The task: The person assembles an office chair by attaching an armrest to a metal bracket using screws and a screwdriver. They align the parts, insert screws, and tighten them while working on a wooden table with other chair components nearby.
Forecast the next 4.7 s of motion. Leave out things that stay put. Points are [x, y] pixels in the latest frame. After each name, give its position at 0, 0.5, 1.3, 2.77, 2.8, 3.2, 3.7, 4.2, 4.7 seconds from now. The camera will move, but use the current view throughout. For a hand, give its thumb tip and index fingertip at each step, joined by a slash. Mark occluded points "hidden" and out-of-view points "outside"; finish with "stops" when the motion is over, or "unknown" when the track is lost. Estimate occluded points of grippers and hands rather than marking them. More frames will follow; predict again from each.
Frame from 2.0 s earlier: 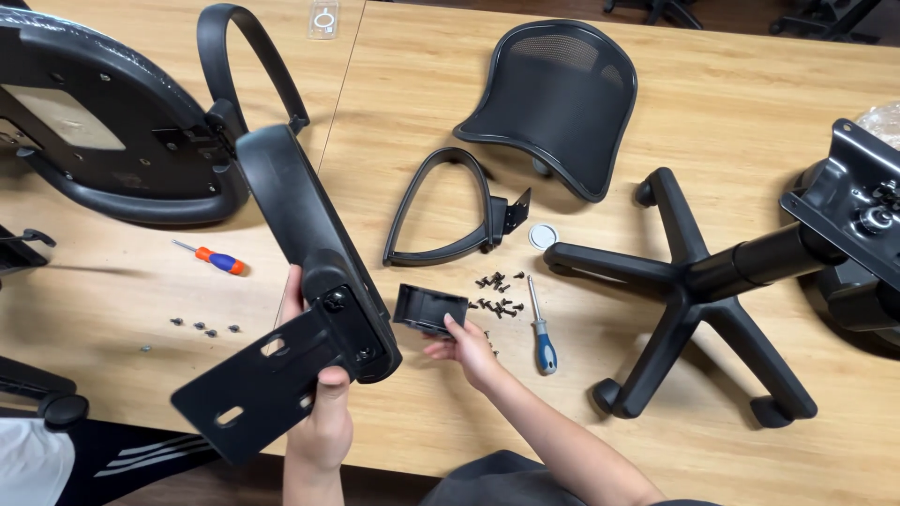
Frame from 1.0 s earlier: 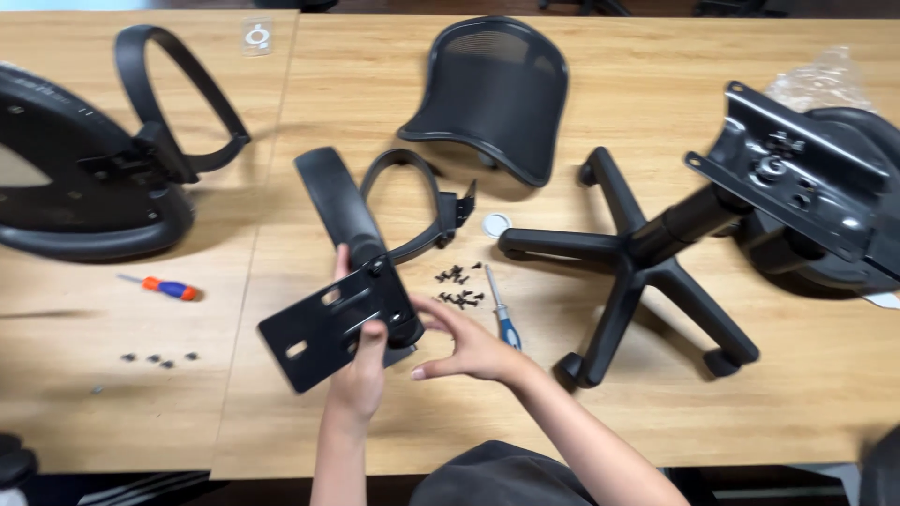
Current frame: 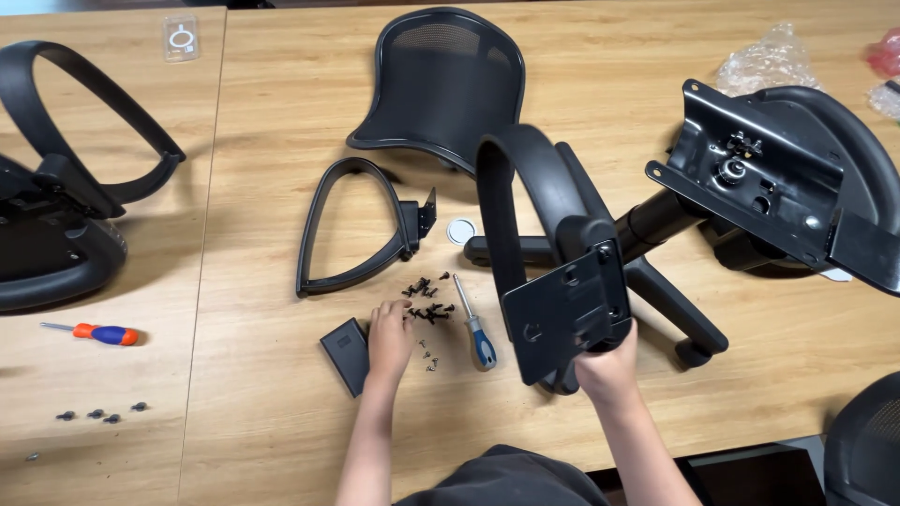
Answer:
black armrest with metal bracket: [577, 236] [576, 214] [607, 207] [572, 216] [572, 216] [553, 224] [520, 234] [492, 252] [476, 266]
black screw: hidden hidden hidden [403, 323] [405, 323] [422, 314] [457, 308] [515, 310] hidden
left hand: [409, 317]/[408, 304] [431, 321]/[432, 311] [396, 323]/[392, 314] [409, 327]/[400, 325] [410, 327]/[401, 325] [427, 322]/[424, 305] [463, 321]/[448, 299] [515, 337]/[508, 310] [506, 338]/[506, 315]
right hand: [553, 333]/[563, 308] [560, 302]/[569, 283] [589, 296]/[596, 281] [564, 300]/[569, 286] [563, 301]/[567, 286] [553, 305]/[559, 295] [523, 312]/[527, 295] [502, 322]/[511, 298] [490, 331]/[510, 313]

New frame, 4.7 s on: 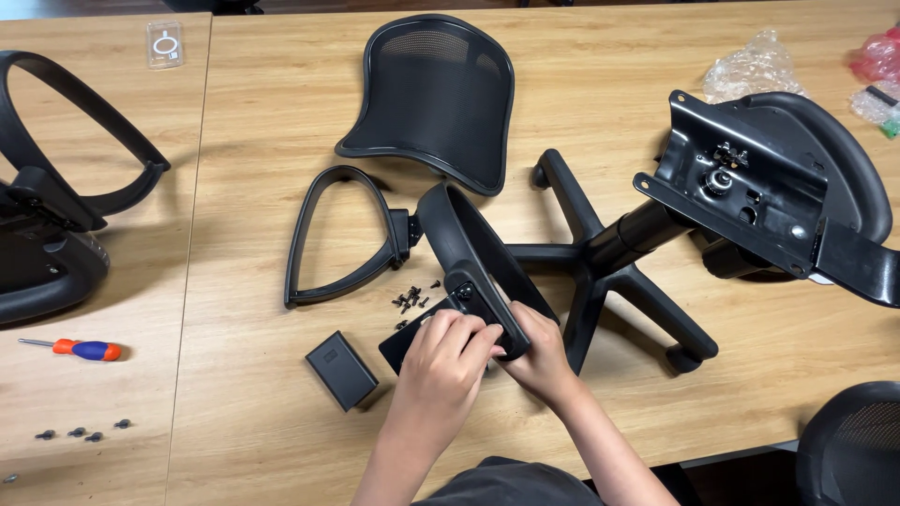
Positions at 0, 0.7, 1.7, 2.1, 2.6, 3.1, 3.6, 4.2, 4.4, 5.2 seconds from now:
black armrest with metal bracket: [467, 277] [474, 268] [500, 218] [503, 215] [508, 212] [508, 211] [515, 209] [519, 207] [515, 210] [489, 229]
left hand: [497, 351]/[496, 328] [498, 341]/[494, 312] [386, 322]/[378, 317] [391, 315]/[384, 304] [389, 312]/[385, 297] [393, 306]/[390, 281] [410, 298]/[407, 289] [398, 294]/[400, 288] [399, 294]/[401, 287] [405, 324]/[399, 310]
right hand: [481, 343]/[501, 324] [491, 324]/[500, 313] [497, 291]/[501, 281] [495, 292]/[502, 278] [500, 287]/[506, 277] [500, 286]/[506, 275] [506, 284]/[512, 275] [509, 286]/[514, 272] [508, 286]/[513, 275] [494, 302]/[497, 286]

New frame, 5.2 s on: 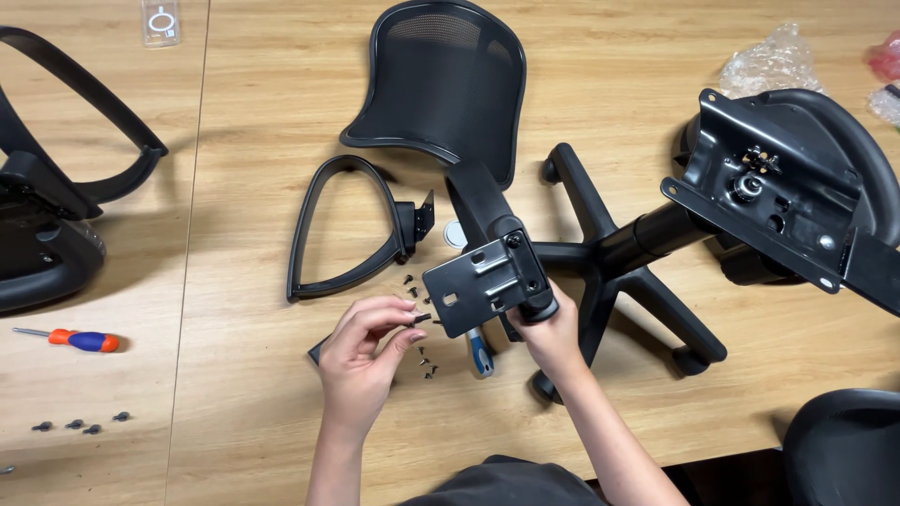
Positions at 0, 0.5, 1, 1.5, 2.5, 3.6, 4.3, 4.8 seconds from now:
black armrest with metal bracket: [502, 229] [501, 228] [506, 227] [515, 223] [528, 230] [420, 288] [350, 331] [309, 392]
black screw: [420, 319] [398, 316] [398, 300] [378, 313] hidden hidden hidden hidden
left hand: [416, 329]/[410, 314] [390, 323]/[394, 313] [390, 306]/[390, 299] [377, 316]/[373, 311] [401, 329]/[403, 319] [434, 363]/[447, 321] [376, 395]/[387, 338] [346, 456]/[348, 389]
right hand: [505, 305]/[509, 288] [507, 304]/[508, 289] [508, 302]/[511, 288] [516, 301]/[521, 288] [525, 309]/[531, 298] [419, 369]/[434, 340] [621, 228]/[659, 221] [643, 231]/[675, 215]

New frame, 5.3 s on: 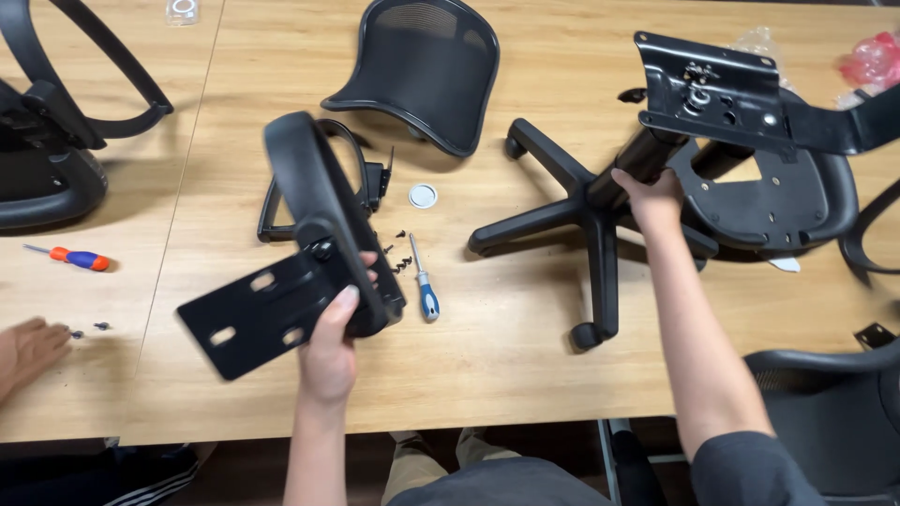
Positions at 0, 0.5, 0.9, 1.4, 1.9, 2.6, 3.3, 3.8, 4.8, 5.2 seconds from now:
black armrest with metal bracket: [321, 236] [403, 251] [386, 299] [481, 278] [527, 267] [544, 197] [544, 170] [542, 171] [541, 175] [538, 179]
left hand: [351, 290]/[360, 255] [420, 318]/[432, 275] [392, 370]/[410, 316] [475, 382]/[483, 341] [425, 366]/[424, 351] [384, 307]/[372, 289] [313, 298]/[268, 284] [403, 268]/[395, 252] [413, 233]/[410, 222] [401, 240]/[407, 229]
right hand: [613, 174]/[636, 175] [442, 333]/[434, 302] [397, 384]/[401, 336] [499, 356]/[487, 323] [566, 319]/[547, 296] [580, 237]/[557, 226] [580, 205]/[555, 195] [577, 208]/[556, 201] [573, 210]/[554, 202] [566, 213]/[552, 202]

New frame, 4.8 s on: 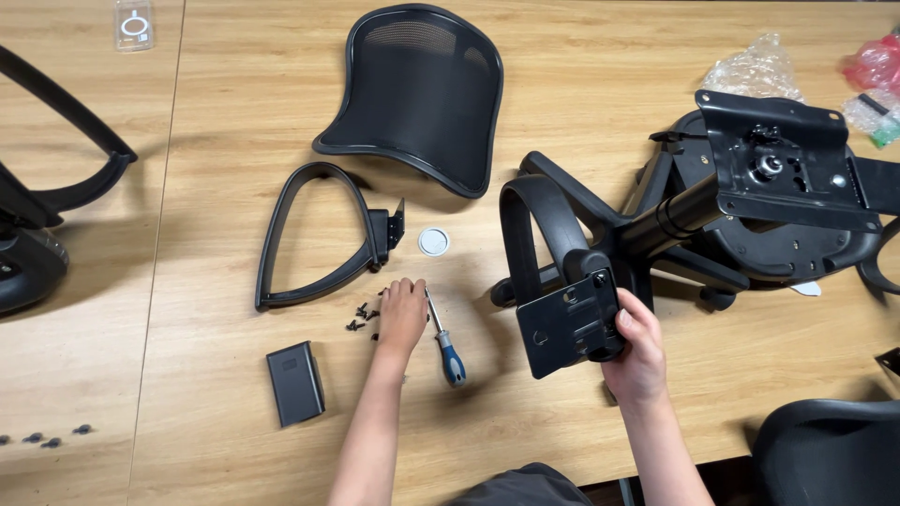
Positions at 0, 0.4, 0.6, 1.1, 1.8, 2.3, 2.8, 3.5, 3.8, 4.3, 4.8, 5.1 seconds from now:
black armrest with metal bracket: [581, 267] [576, 269] [561, 271] [560, 282] [547, 273] [534, 275] [511, 282] [492, 284] [493, 282] [524, 287] [547, 282] [550, 281]
black screw: hidden hidden hidden hidden [414, 301] [427, 319] [451, 337] hidden hidden hidden hidden hidden
left hand: [424, 298]/[421, 286] [410, 303]/[416, 291] [418, 306]/[423, 285] [407, 295]/[411, 284] [418, 308]/[413, 305] [435, 332]/[418, 315] [455, 342]/[443, 323] [517, 368]/[532, 330] [529, 357]/[530, 329] [552, 357]/[557, 341] [578, 361]/[581, 351] [575, 362]/[584, 345]
right hand: [623, 312]/[595, 295] [614, 313]/[592, 293] [601, 315]/[578, 299] [601, 329]/[578, 312] [585, 320]/[566, 307] [571, 318]/[552, 304] [549, 323]/[531, 307] [544, 311]/[518, 310] [547, 314]/[520, 310] [580, 318]/[549, 307] [606, 316]/[570, 310] [607, 316]/[572, 310]

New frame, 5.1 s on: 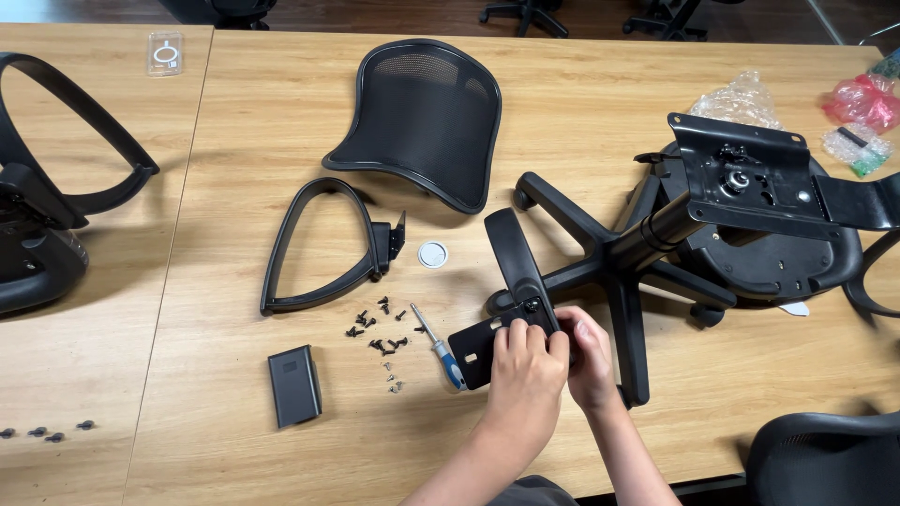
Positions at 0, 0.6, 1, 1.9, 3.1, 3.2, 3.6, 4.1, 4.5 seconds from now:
black armrest with metal bracket: [527, 291] [516, 297] [517, 296] [487, 288] [482, 294] [483, 294] [488, 294] [469, 292] [462, 259]
black screw: hidden hidden hidden hidden [381, 345] [379, 348] [362, 368] hidden hidden
left hand: [546, 367]/[554, 350] [542, 365]/[547, 336] [456, 374]/[456, 355] [350, 336]/[347, 325] [380, 351]/[379, 334] [373, 349]/[373, 335] [367, 371]/[359, 367] [364, 370]/[351, 361] [309, 334]/[284, 319]
right hand: [580, 324]/[549, 319] [574, 329]/[541, 324] [576, 322]/[541, 319] [546, 307]/[509, 310] [544, 314]/[503, 319] [544, 314]/[504, 319] [551, 312]/[508, 318] [530, 306]/[492, 315] [503, 273]/[486, 287]

